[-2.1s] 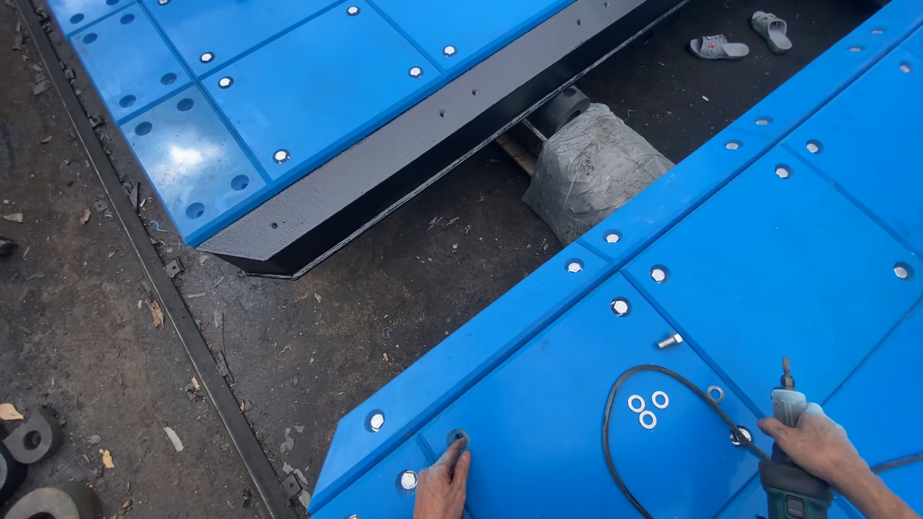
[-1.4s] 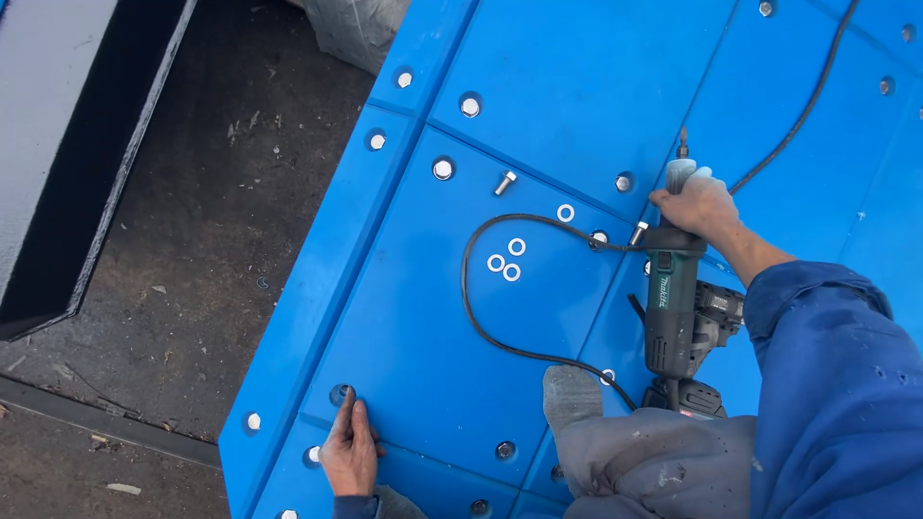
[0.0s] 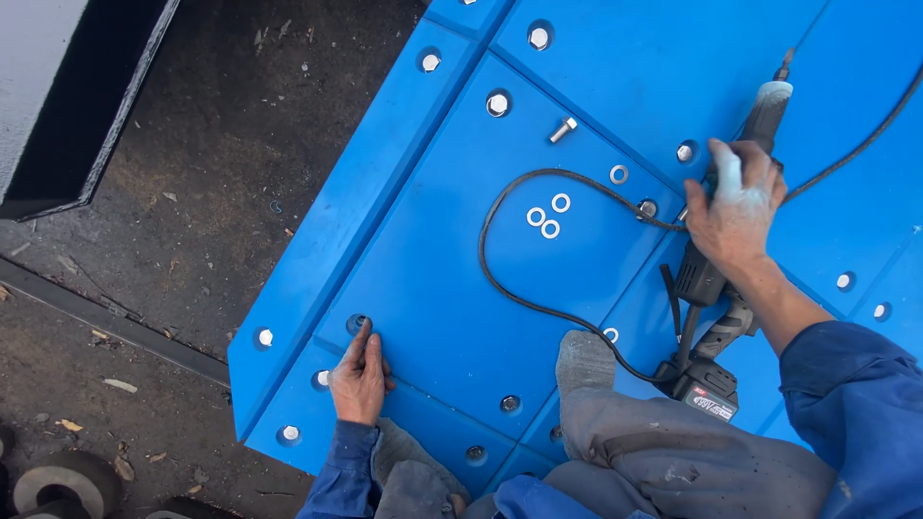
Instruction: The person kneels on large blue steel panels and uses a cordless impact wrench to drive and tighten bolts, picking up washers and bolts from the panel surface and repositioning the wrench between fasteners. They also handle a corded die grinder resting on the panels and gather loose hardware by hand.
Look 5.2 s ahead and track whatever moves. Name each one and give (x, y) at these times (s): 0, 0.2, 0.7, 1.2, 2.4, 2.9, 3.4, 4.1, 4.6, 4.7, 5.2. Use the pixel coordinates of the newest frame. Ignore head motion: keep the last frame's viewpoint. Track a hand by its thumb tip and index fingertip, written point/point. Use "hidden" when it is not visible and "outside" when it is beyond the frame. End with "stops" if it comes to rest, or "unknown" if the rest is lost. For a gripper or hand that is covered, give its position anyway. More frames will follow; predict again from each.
steel washer: (619, 174) (619, 174) (621, 171) (386, 338) (348, 327) (353, 323) (355, 324) (353, 323) (353, 323) (353, 323) hidden
silver hex bolt: (562, 130) (562, 130) (562, 130) (562, 130) (562, 130) (562, 130) (561, 130) (348, 322) (330, 337) stops
left hand: (376, 342)/(367, 323) (373, 341)/(365, 322) (404, 379)/(404, 361) (395, 393)/(390, 387) (388, 386)/(366, 369) (383, 352)/(349, 331) (383, 349)/(349, 328) (295, 364)/(257, 362) stops
right hand: (693, 187)/(735, 135) (625, 187)/(629, 162) (617, 171)/(632, 160) (390, 337)/(388, 329) (477, 188)/(460, 177) (615, 149)/(605, 125) (581, 144)/(567, 117) (362, 325)/(346, 311) (343, 342)/(326, 332) stops

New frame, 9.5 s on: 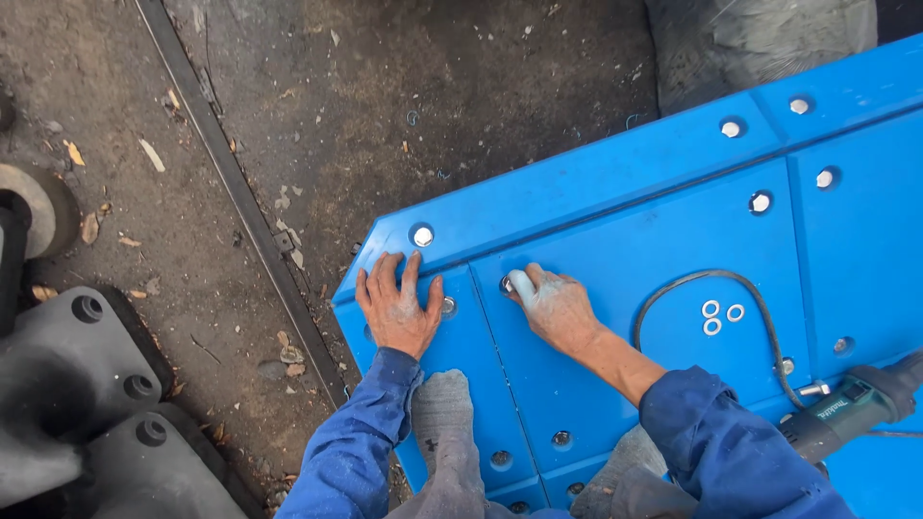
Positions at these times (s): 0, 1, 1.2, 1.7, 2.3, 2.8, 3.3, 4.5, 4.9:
cordless impact wrench: hidden hidden outside outside outside outside outside (527, 322) (528, 299)
left hand: (439, 280)/(417, 256) (440, 280)/(417, 253) (441, 278)/(419, 255) (438, 280)/(419, 259) (417, 279)/(392, 260) (420, 270)/(392, 251) (426, 281)/(407, 260) stops
right hand: (511, 292)/(519, 280) (515, 281)/(533, 276) (610, 151)/(630, 125) unknown

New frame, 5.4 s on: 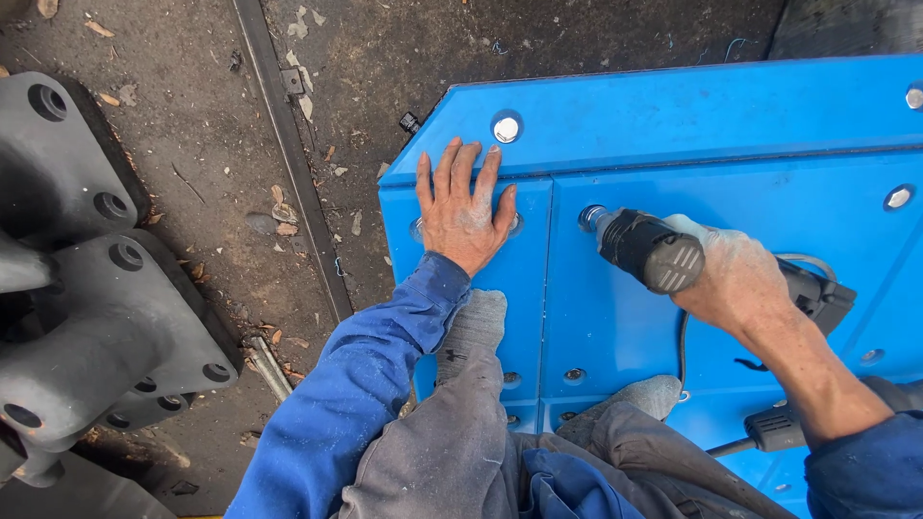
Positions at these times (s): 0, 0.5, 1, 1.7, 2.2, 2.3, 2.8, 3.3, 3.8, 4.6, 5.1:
cordless impact wrench: (707, 271) (710, 276) (698, 283) (698, 296) (708, 297) (706, 293) (691, 297) (687, 296) (683, 286) (699, 279) (699, 285)
left hand: (513, 192)/(496, 152) (514, 190)/(496, 151) (508, 192)/(493, 156) (634, 326)/(636, 237) (658, 316)/(668, 237) (657, 314)/(668, 235) (640, 317)/(647, 229) (525, 187)/(499, 143) (526, 187)/(502, 143) (532, 186)/(505, 141) (564, 189)/(541, 123)
right hand: (667, 275)/(663, 230) (652, 278)/(663, 235) (644, 283)/(667, 239) (636, 298)/(670, 259) (650, 296)/(679, 254) (653, 297)/(679, 251) (643, 294)/(663, 256) (653, 292)/(656, 260) (655, 285)/(665, 260) (647, 278)/(656, 242) (643, 279)/(656, 247)

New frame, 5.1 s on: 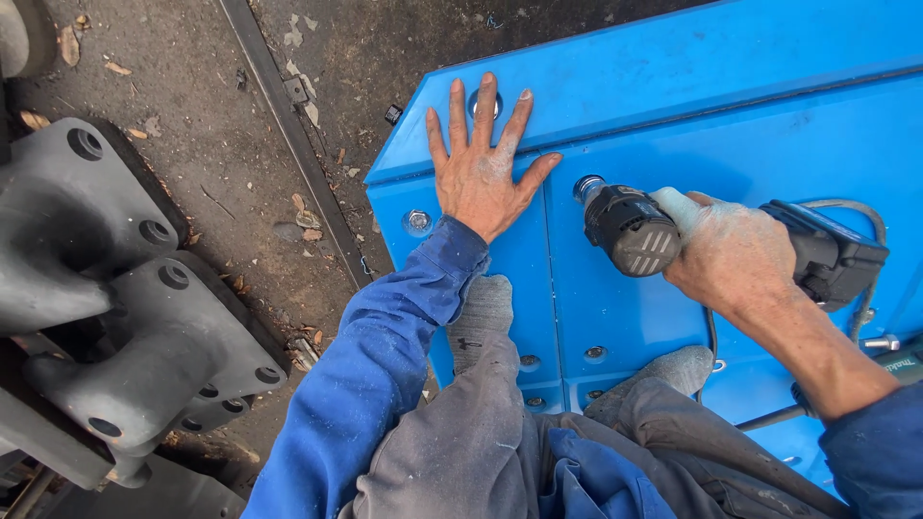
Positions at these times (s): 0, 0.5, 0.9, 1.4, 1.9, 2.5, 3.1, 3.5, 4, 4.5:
cordless impact wrench: (714, 245) (710, 243) (706, 240) (706, 239) (710, 239) (900, 304) outside outside outside outside
left hand: (559, 159)/(526, 93) (575, 165)/(536, 68) (575, 164)/(533, 71) (574, 163)/(533, 72) (576, 165)/(534, 72) (561, 150)/(532, 70) (560, 137)/(536, 66) (558, 138)/(535, 66) stops
right hand: (653, 244)/(665, 209) (679, 247)/(656, 218) (679, 249)/(650, 217) (682, 249)/(645, 210) (686, 254)/(656, 217) (826, 294)/(857, 261) outside outside outside outside

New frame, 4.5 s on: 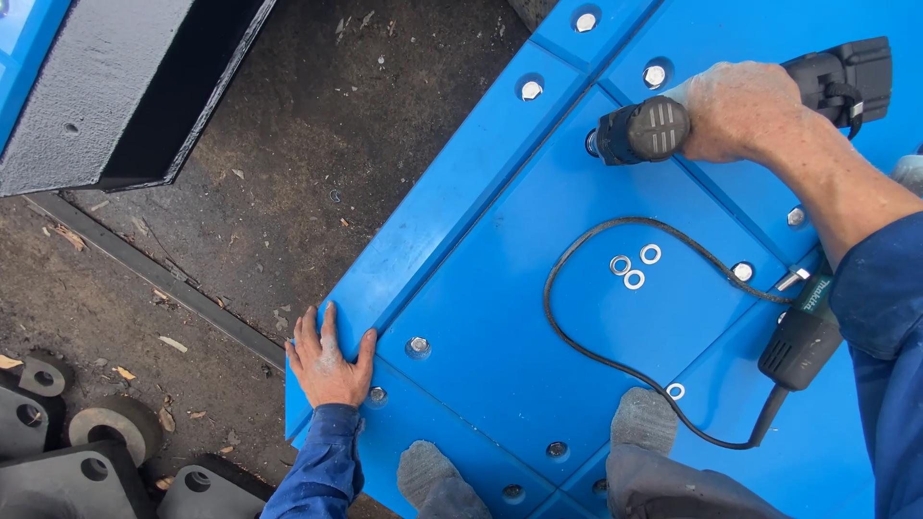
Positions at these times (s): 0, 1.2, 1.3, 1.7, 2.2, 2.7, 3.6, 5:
cordless impact wrench: (736, 115) (731, 129) (731, 128) (738, 108) (736, 117) (737, 110) (827, 334) (724, 416)
right hand: (695, 134)/(701, 126) (680, 153)/(705, 132) (675, 159)/(699, 134) (690, 141)/(696, 126) (696, 144)/(705, 131) (694, 133)/(705, 122) (783, 311)/(794, 318) (752, 283)/(755, 273)

